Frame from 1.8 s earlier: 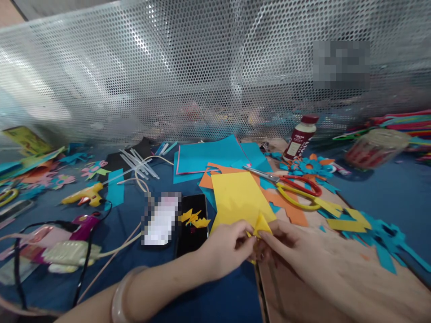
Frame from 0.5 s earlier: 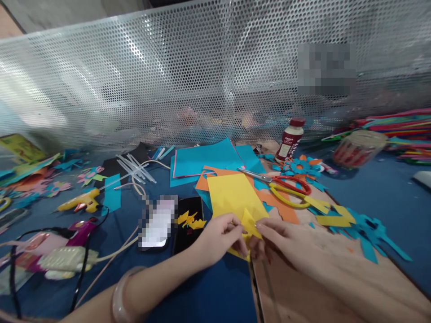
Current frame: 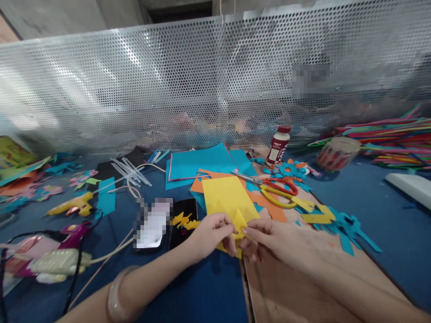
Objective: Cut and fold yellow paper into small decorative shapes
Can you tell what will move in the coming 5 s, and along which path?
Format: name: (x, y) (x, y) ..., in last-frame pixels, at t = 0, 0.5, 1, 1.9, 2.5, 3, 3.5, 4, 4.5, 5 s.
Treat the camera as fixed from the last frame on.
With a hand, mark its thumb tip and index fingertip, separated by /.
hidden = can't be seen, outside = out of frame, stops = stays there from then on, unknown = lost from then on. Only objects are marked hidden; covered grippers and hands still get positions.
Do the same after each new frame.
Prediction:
small folded yellow paper: (239, 224) (239, 227) (252, 243) (255, 256) (254, 260) (253, 250) (251, 280) (250, 257) (212, 216) (238, 250)
left hand: (236, 226)/(234, 232) (235, 228)/(233, 231) (245, 254)/(242, 256) (245, 259)/(245, 260) (242, 261)/(243, 261) (243, 249)/(241, 252) (254, 251)/(244, 262) (243, 233)/(236, 247) (212, 202)/(209, 214) (235, 229)/(229, 246)
right hand: (243, 228)/(243, 242) (244, 236)/(242, 241) (248, 250)/(259, 259) (252, 241)/(269, 256) (253, 237)/(269, 250) (253, 241)/(277, 263) (247, 263)/(248, 283) (251, 260)/(278, 283) (258, 257)/(267, 278) (247, 263)/(243, 251)

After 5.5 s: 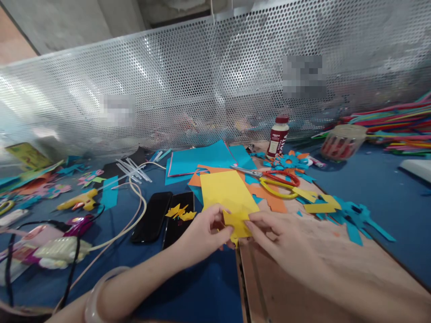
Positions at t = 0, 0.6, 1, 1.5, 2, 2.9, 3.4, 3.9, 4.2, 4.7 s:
small folded yellow paper: (238, 225) (238, 220) (238, 219) (236, 222) (236, 223) (237, 222) (238, 209) (246, 232) (255, 256) (265, 283)
left hand: (237, 226)/(235, 223) (231, 216)/(234, 214) (227, 216)/(234, 215) (233, 219)/(235, 216) (233, 221)/(235, 217) (235, 224)/(237, 218) (239, 214)/(234, 207) (250, 231)/(244, 216) (263, 270)/(257, 248) (269, 293)/(260, 268)
right hand: (248, 225)/(243, 228) (245, 216)/(243, 220) (252, 219)/(242, 213) (245, 217)/(238, 220) (242, 217)/(234, 219) (237, 225)/(240, 236) (243, 215)/(239, 218) (257, 236)/(250, 230) (272, 270)/(259, 246) (275, 286)/(259, 263)

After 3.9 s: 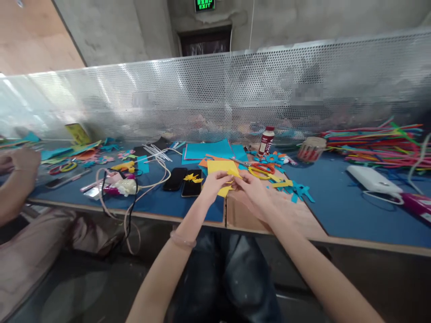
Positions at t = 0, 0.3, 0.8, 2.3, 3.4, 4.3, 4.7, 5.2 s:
small folded yellow paper: (231, 179) (234, 189) (236, 200) (238, 203) (236, 202) (230, 187) stops
left hand: (233, 177)/(232, 175) (236, 192)/(236, 189) (237, 200)/(236, 196) (237, 203)/(238, 199) (235, 199)/(234, 197) (227, 181)/(226, 181) stops
right hand: (235, 178)/(233, 180) (239, 191)/(237, 187) (239, 197)/(235, 193) (239, 198)/(237, 197) (239, 199)/(233, 198) (237, 186)/(234, 186) (238, 180)/(238, 174) (235, 185)/(232, 180)

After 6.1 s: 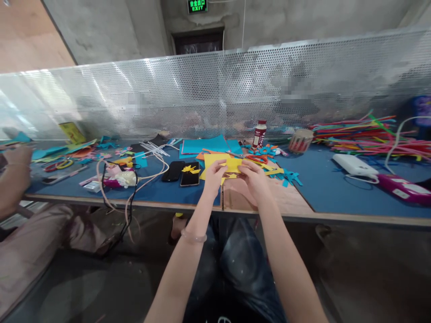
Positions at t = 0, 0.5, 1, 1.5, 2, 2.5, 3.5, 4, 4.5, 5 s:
left hand: (228, 167)/(227, 162) (226, 165)/(226, 165) (231, 169)/(231, 165) (231, 168)/(228, 164) (230, 168)/(230, 165) (231, 168)/(230, 165) (233, 171)/(232, 168) (234, 173)/(234, 170) (230, 168)/(229, 166) (228, 167)/(227, 163)
right hand: (241, 167)/(240, 163) (239, 171)/(235, 168) (236, 169)/(231, 169) (237, 167)/(234, 165) (237, 168)/(234, 166) (236, 168)/(235, 166) (237, 168)/(235, 167) (239, 165)/(238, 165) (236, 168)/(234, 168) (234, 170)/(232, 170)

